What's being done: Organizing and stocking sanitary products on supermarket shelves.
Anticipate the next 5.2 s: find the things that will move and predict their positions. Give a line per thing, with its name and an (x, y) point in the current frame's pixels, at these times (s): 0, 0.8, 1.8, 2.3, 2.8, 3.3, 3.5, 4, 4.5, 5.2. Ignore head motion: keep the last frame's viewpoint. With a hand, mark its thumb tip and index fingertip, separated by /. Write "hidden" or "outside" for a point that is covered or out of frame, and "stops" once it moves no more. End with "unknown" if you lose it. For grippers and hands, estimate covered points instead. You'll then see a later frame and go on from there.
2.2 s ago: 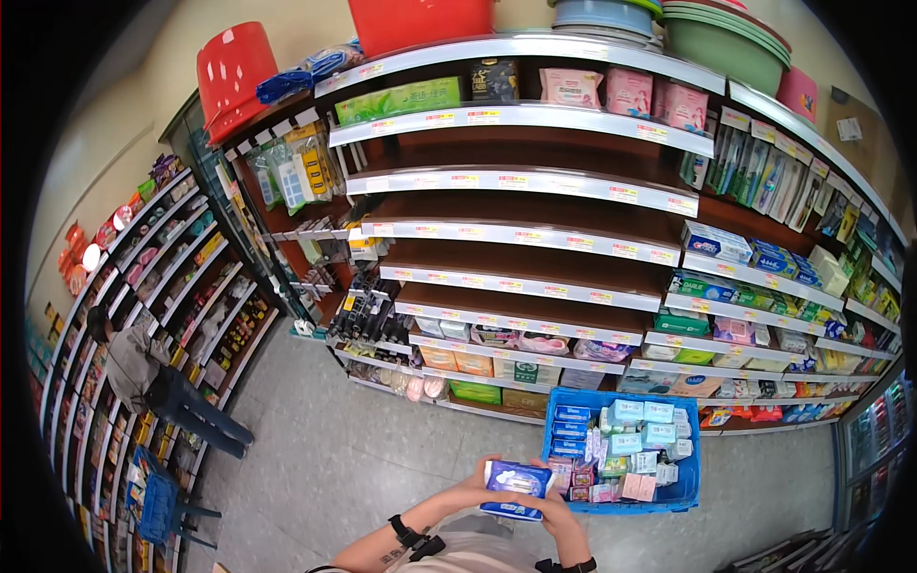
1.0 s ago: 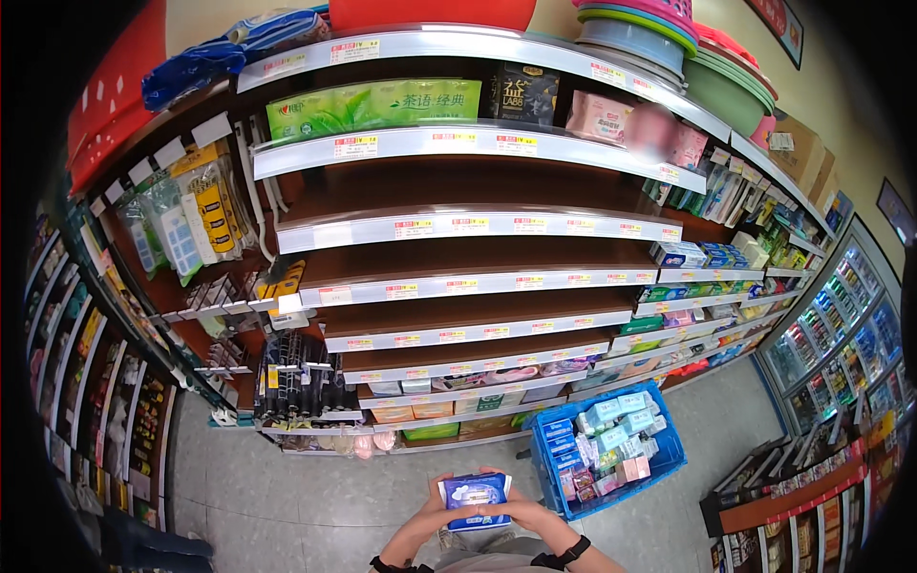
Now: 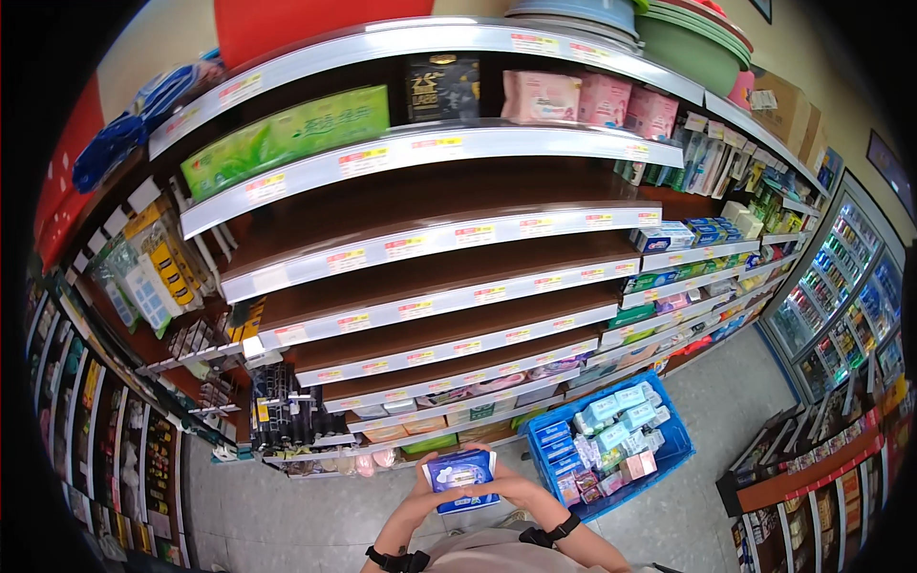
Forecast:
pair of blue sanitary pad packs: (461, 480) (508, 448) (502, 427) (496, 435) (494, 438) (496, 438) (498, 439) (498, 441) (497, 444) (483, 430)
left hand: (461, 493)/(438, 457) (512, 460)/(480, 432) (503, 436)/(477, 408) (494, 442)/(472, 411) (492, 443)/(469, 413) (491, 440)/(476, 416) (493, 440)/(477, 416) (499, 442)/(476, 416) (495, 443)/(472, 420) (494, 465)/(441, 406)
right hand: (467, 493)/(466, 450) (517, 455)/(509, 427) (509, 432)/(510, 404) (501, 441)/(504, 407) (498, 445)/(502, 409) (502, 444)/(503, 410) (501, 445)/(505, 413) (505, 448)/(505, 412) (500, 453)/(500, 414) (488, 468)/(516, 389)

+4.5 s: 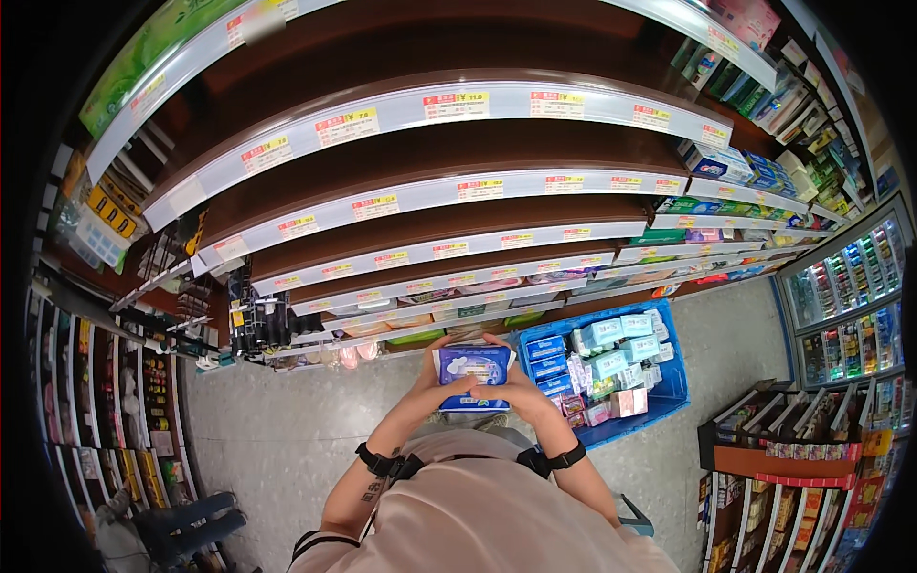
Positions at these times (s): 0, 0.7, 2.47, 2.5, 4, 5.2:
pair of blue sanitary pad packs: (474, 377) (456, 366) (447, 377) (446, 377) (443, 382) (437, 381)
left hand: (472, 379)/(450, 340) (465, 411)/(409, 328) (443, 380)/(422, 357) (442, 381)/(421, 357) unknown
right hand: (475, 394)/(484, 338) (457, 415)/(505, 315) (448, 393)/(445, 357) (448, 393)/(444, 358) (443, 396)/(440, 361) (439, 397)/(435, 363)

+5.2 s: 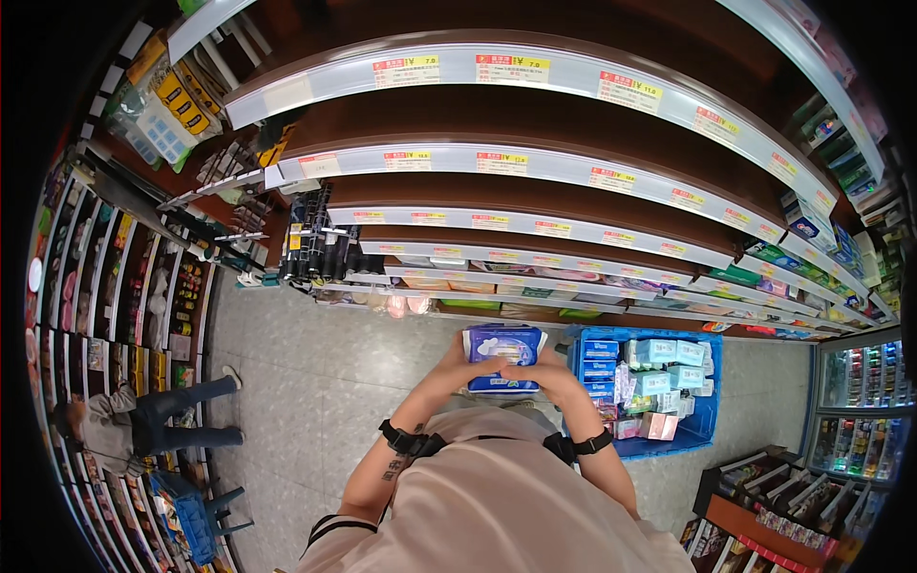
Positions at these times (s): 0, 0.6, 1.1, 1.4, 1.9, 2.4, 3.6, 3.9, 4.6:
pair of blue sanitary pad packs: (503, 357) (506, 360) (518, 364) (532, 369) (539, 373) (537, 372) (533, 376) stops
right hand: (503, 374)/(504, 338) (506, 376)/(506, 340) (518, 379)/(519, 344) (531, 383)/(536, 348) (537, 389)/(544, 355) (536, 388)/(540, 354) (532, 392)/(536, 358) stops

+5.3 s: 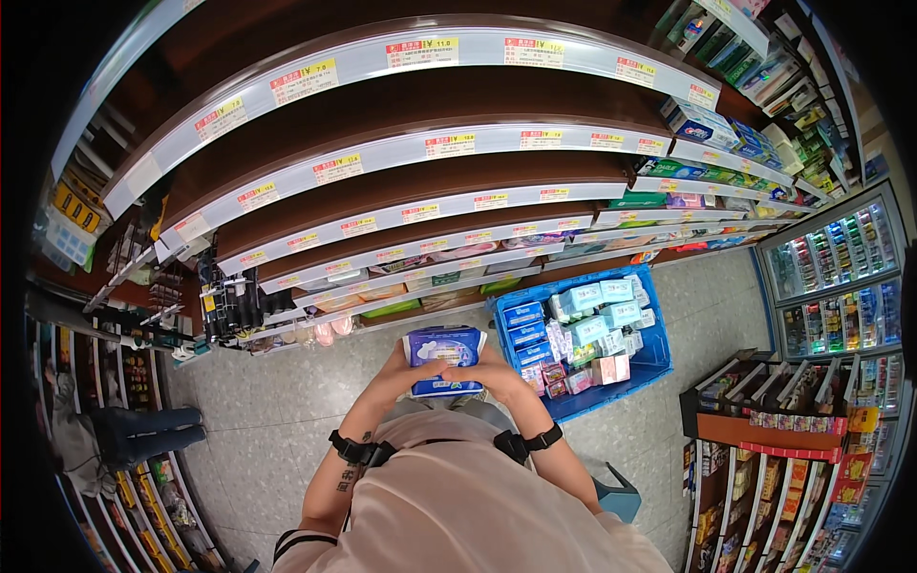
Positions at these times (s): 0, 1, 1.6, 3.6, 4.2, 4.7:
pair of blue sanitary pad packs: (444, 360) (448, 351) (457, 369) (531, 344) (541, 303) (570, 190)
left hand: (442, 363)/(428, 336) (454, 410)/(407, 301) (439, 399)/(453, 404) (532, 383)/(514, 312) (536, 340)/(519, 267) (563, 227)/(541, 158)
right hand: (446, 375)/(443, 340) (457, 407)/(470, 309) (505, 377)/(480, 328) (523, 389)/(555, 326) (536, 350)/(555, 299) (571, 232)/(587, 180)

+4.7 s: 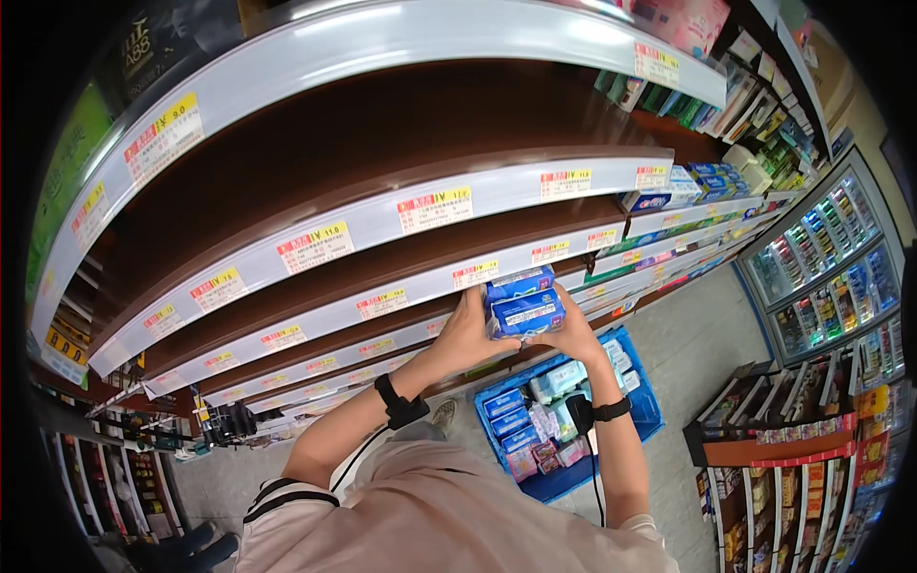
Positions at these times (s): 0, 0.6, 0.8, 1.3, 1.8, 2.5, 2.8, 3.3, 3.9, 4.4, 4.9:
pair of blue sanitary pad packs: (521, 302) (506, 288) (502, 284) (508, 274) (511, 275) (508, 268) stops
right hand: (529, 342)/(540, 283) (516, 282)/(523, 249) (518, 284)/(522, 254) (530, 275)/(535, 252) (544, 431)/(553, 409) (523, 515)/(527, 513) (535, 527)/(539, 529) (536, 519)/(542, 523) (543, 555)/(549, 553) (536, 550)/(544, 550) (530, 557)/(534, 556)

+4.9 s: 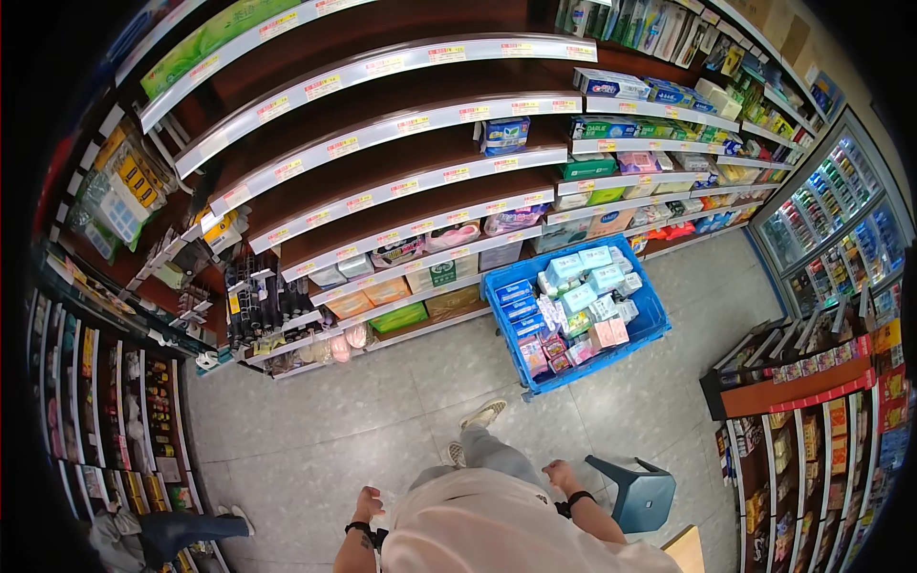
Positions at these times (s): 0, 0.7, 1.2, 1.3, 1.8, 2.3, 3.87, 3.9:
left hand: (379, 505)/(378, 493) (392, 490)/(387, 474) (404, 501)/(400, 490) (403, 499)/(402, 487) (406, 501)/(407, 497) (440, 462)/(437, 469) (481, 502)/(477, 507) (478, 497)/(474, 501)
right hand: (541, 470)/(546, 472) (555, 487)/(554, 490) (561, 481)/(560, 484) (565, 483)/(566, 487) (572, 462)/(572, 465) (611, 429)/(610, 430) (529, 335)/(521, 324) (530, 337)/(521, 324)

